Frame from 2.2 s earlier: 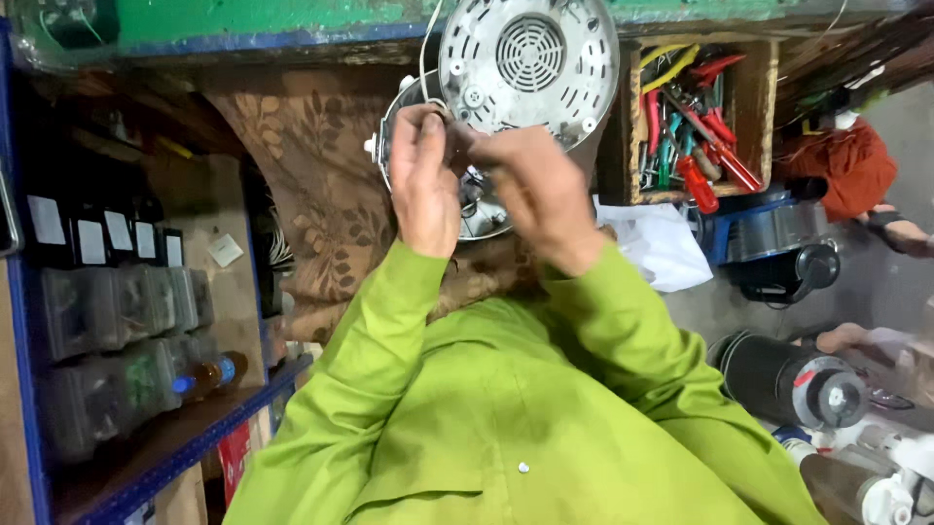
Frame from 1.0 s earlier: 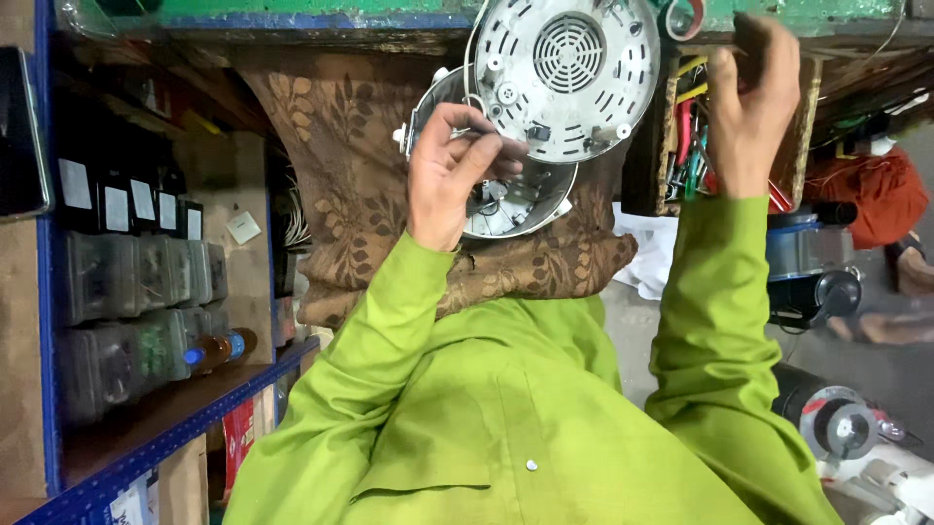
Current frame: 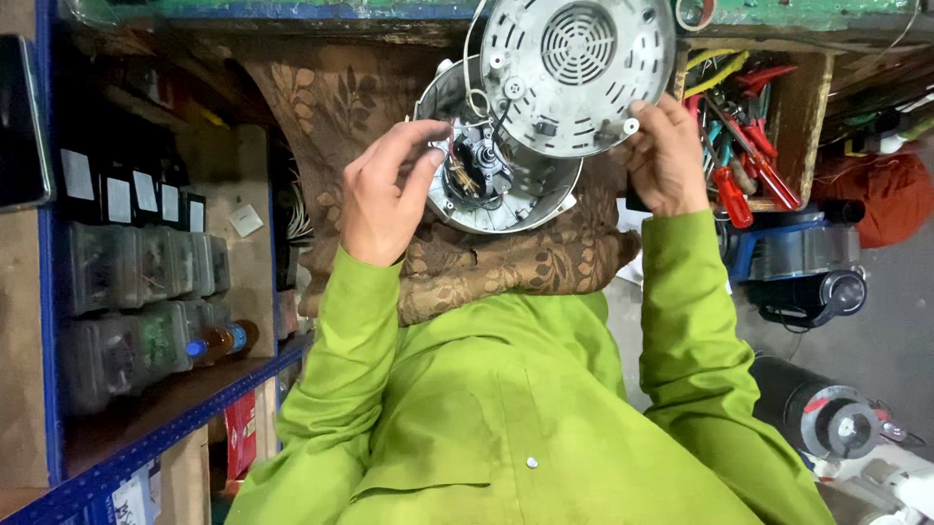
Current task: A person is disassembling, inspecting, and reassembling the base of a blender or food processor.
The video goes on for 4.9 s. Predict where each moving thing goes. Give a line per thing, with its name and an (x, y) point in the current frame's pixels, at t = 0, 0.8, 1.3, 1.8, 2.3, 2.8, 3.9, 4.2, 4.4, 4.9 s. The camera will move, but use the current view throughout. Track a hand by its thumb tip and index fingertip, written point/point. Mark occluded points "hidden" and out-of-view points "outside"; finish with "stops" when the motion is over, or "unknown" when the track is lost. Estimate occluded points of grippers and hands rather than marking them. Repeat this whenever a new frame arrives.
white round vented base cover: (578, 55) (706, 23) (684, 32) (661, 44) (620, 71) (509, 116) (274, 96) (265, 113) (238, 123) (220, 121)
white blender motor housing: (496, 152) (496, 152) (496, 152) (496, 152) (496, 152) hidden (499, 139) (513, 149) (504, 158) (564, 131)
left hand: (434, 153)/(443, 131) (524, 165)/(529, 105) (491, 148)/(497, 127) (542, 168)/(545, 131) (390, 115)/(393, 88) (402, 106)/(426, 76) (190, 127)/(243, 82) (204, 128)/(235, 82) (190, 117)/(235, 100) (196, 135)/(224, 132)
right hand: (631, 103)/(630, 95) (748, 66)/(750, 82) (726, 78)/(729, 100) (702, 103)/(710, 116) (668, 132)/(674, 121) (577, 173)/(568, 165) (483, 234)/(495, 221) (495, 229)/(511, 227) (573, 184)/(560, 177) (629, 146)/(577, 128)

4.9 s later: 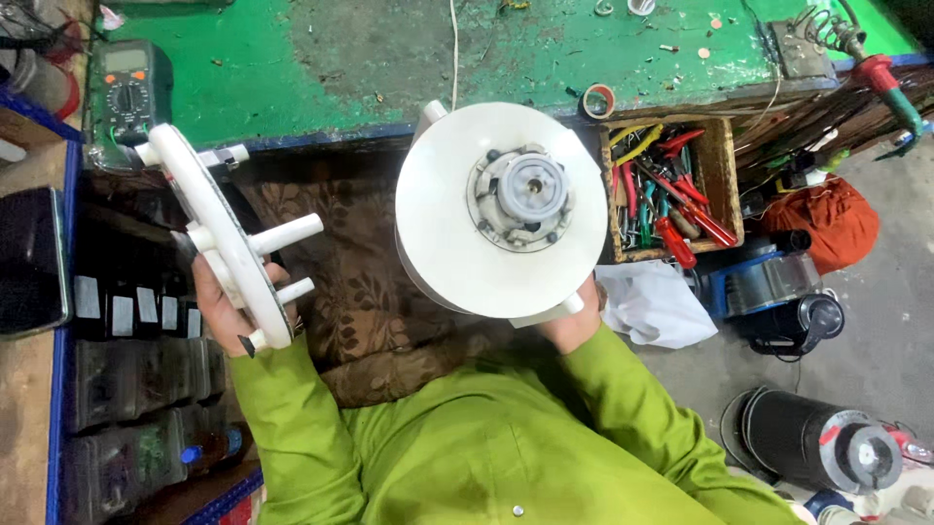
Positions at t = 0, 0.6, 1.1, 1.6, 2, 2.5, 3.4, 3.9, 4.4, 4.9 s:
white round vented base cover: (219, 238) (198, 247) (257, 236) (348, 225) (421, 226) (493, 233) (716, 242) (711, 256) (670, 216) (560, 184)
white blender motor housing: (501, 211) (485, 224) (463, 236) (460, 238) (442, 262) (418, 294) (470, 228) (471, 228) (481, 232) (466, 235)
left hand: (198, 252)/(222, 247) (187, 264)/(200, 249) (210, 245)/(220, 214) (278, 229)/(275, 201) (351, 227)/(326, 186) (362, 253)/(410, 192) (434, 167)/(414, 177) (409, 185)/(405, 209) (416, 225)/(404, 227) (423, 190)/(432, 158)
right hand: (559, 215)/(516, 207) (518, 257)/(534, 238) (467, 311)/(479, 307) (482, 321)/(482, 262) (509, 296)/(531, 224) (572, 230)/(574, 206) (642, 238)/(640, 216) (635, 231)/(634, 212) (613, 171)/(610, 158) (573, 112)/(561, 93)

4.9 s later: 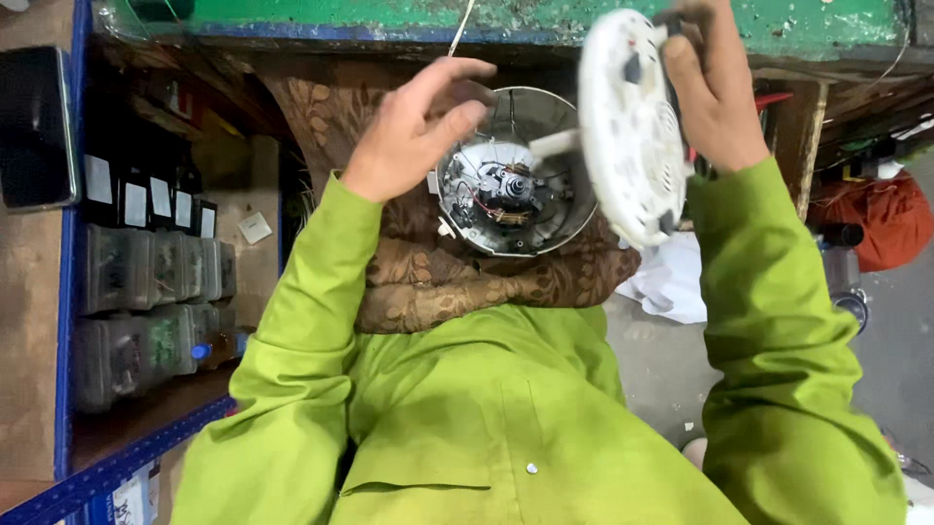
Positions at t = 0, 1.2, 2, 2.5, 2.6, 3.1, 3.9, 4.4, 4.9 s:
white round vented base cover: (633, 128) (531, 159) (691, 139) (704, 175) (704, 182) (750, 141) (799, 99) (712, 149) (704, 151)
white blender motor housing: (517, 172) (517, 172) (519, 173) (510, 172) (508, 174) (509, 172) (506, 176) (510, 190) (510, 190)
white power cord: (461, 29) (461, 29) (461, 29) (461, 29) (461, 29) (461, 29) (461, 29) (475, 26) (397, 39)
left hand: (477, 111)/(493, 74) (476, 101)/(490, 65) (475, 152)/(462, 107) (445, 138)/(432, 153) (436, 140)/(426, 157) (434, 150)/(417, 161) (430, 132)/(446, 114) (448, 131)/(473, 125) (452, 179)/(436, 171)
right hand: (673, 39)/(663, 11) (561, 264)/(596, 175) (650, 234)/(670, 203) (654, 230)/(667, 241) (659, 222)/(679, 224) (698, 212)/(696, 201) (765, 189)/(783, 137) (688, 230)/(689, 199) (677, 231)/(689, 196)

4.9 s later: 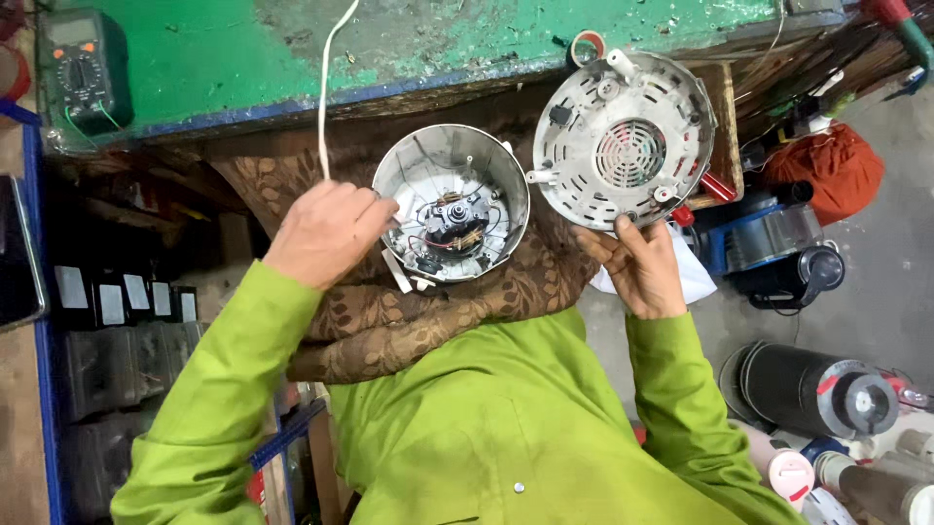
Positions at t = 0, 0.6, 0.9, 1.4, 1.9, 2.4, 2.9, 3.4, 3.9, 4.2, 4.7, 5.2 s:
white round vented base cover: (625, 143) (585, 132) (505, 145) (460, 159) (471, 169) (470, 171) (459, 182) (452, 183) (457, 188) (480, 181) (501, 182) (485, 179)
white power cord: (323, 102) (315, 132) (314, 137) (314, 146) (309, 156) (301, 161) (287, 157) (271, 162) (265, 169) (263, 170) (257, 168) (244, 160)
left hand: (397, 215)/(382, 210) (402, 203)/(400, 222) (406, 191)/(392, 218) (395, 189)/(399, 207) (382, 202)/(382, 212) (381, 196)/(377, 215) (372, 199)/(365, 215) (360, 200)/(365, 209) (364, 204)/(360, 213) (382, 198)/(378, 203) (385, 229)/(381, 210) (363, 205)/(356, 191)
right hand: (618, 220)/(624, 186) (593, 218)/(617, 174) (565, 202)/(566, 159) (552, 191)/(526, 162) (548, 195)/(531, 171) (547, 191)/(527, 171) (537, 185)/(512, 173) (542, 192)/(501, 169) (534, 199)/(506, 175) (549, 203)/(529, 182) (549, 201)/(544, 188) (544, 199)/(532, 182)

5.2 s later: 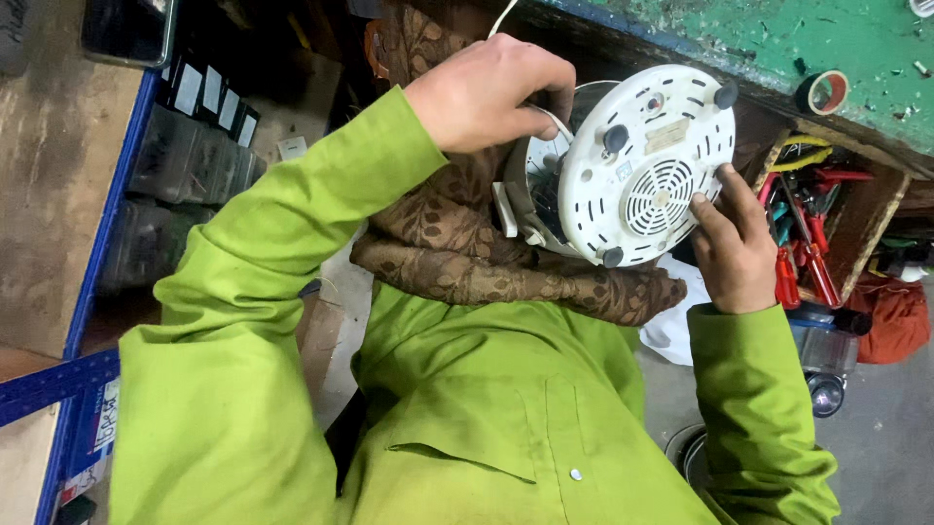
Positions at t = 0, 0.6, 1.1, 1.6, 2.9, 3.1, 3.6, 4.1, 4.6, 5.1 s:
white round vented base cover: (648, 166) (620, 167) (614, 165) (618, 168) (616, 169) (618, 173) (618, 179) (633, 193) (626, 207) (621, 224)
white blender motor housing: (555, 190) (555, 190) (555, 190) (573, 207) (572, 199) (567, 194) (558, 190) (571, 197) (575, 212) (575, 220)
white power cord: (502, 19) (474, 22) (475, 24) (885, 8) stops
left hand: (550, 132)/(553, 114) (526, 120)/(532, 113) (523, 114)/(537, 107) (586, 133)/(587, 68) (567, 121)/(586, 80) (575, 123)/(589, 80) (565, 159)/(532, 116) (604, 166)/(605, 101) (601, 174)/(613, 107) (588, 200)/(602, 121)
right hand: (694, 217)/(698, 196) (690, 227)/(675, 190) (681, 222)/(670, 188) (686, 228)/(675, 190) (630, 253)/(668, 192) (639, 234)/(666, 193) (672, 229)/(674, 200) (675, 246)/(674, 218) (657, 267)/(662, 241) (654, 288)/(720, 229)

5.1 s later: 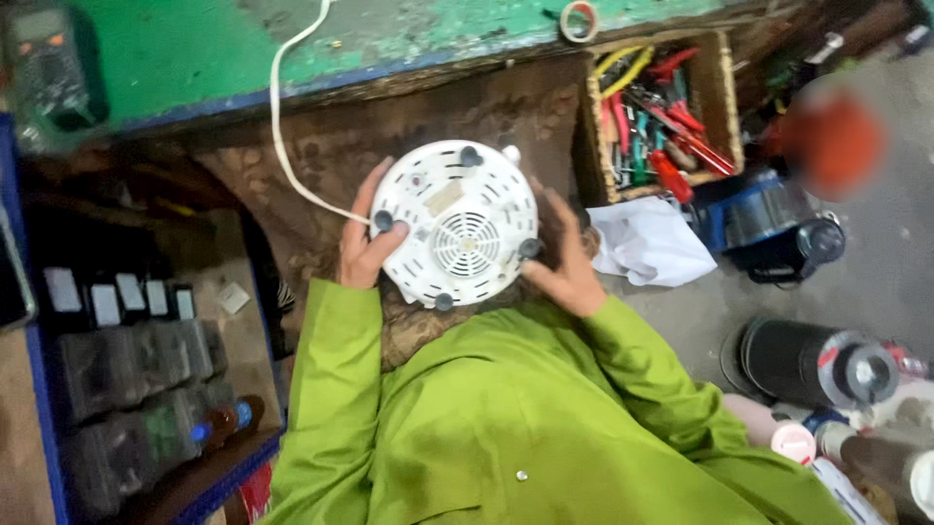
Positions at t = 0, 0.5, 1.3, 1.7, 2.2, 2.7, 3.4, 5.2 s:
white round vented base cover: (455, 225) (460, 236) (455, 233) (451, 216) (455, 236) (455, 236) (437, 209) (436, 60)
white blender motor housing: (455, 230) (453, 203) (451, 201) (450, 210) (451, 199) (451, 201) (437, 207) outside
left hand: (412, 223)/(391, 154) (412, 245)/(396, 172) (414, 241)/(393, 163) (411, 221)/(389, 156) (409, 253)/(392, 171) (409, 248)/(390, 169) (377, 215)/(356, 162) unknown
right hand: (515, 260)/(539, 181) (521, 233)/(530, 177) (486, 266)/(523, 171) (486, 248)/(520, 159) (489, 276)/(527, 184) (490, 271)/(527, 182) (513, 254)/(512, 179) (478, 55)/outside

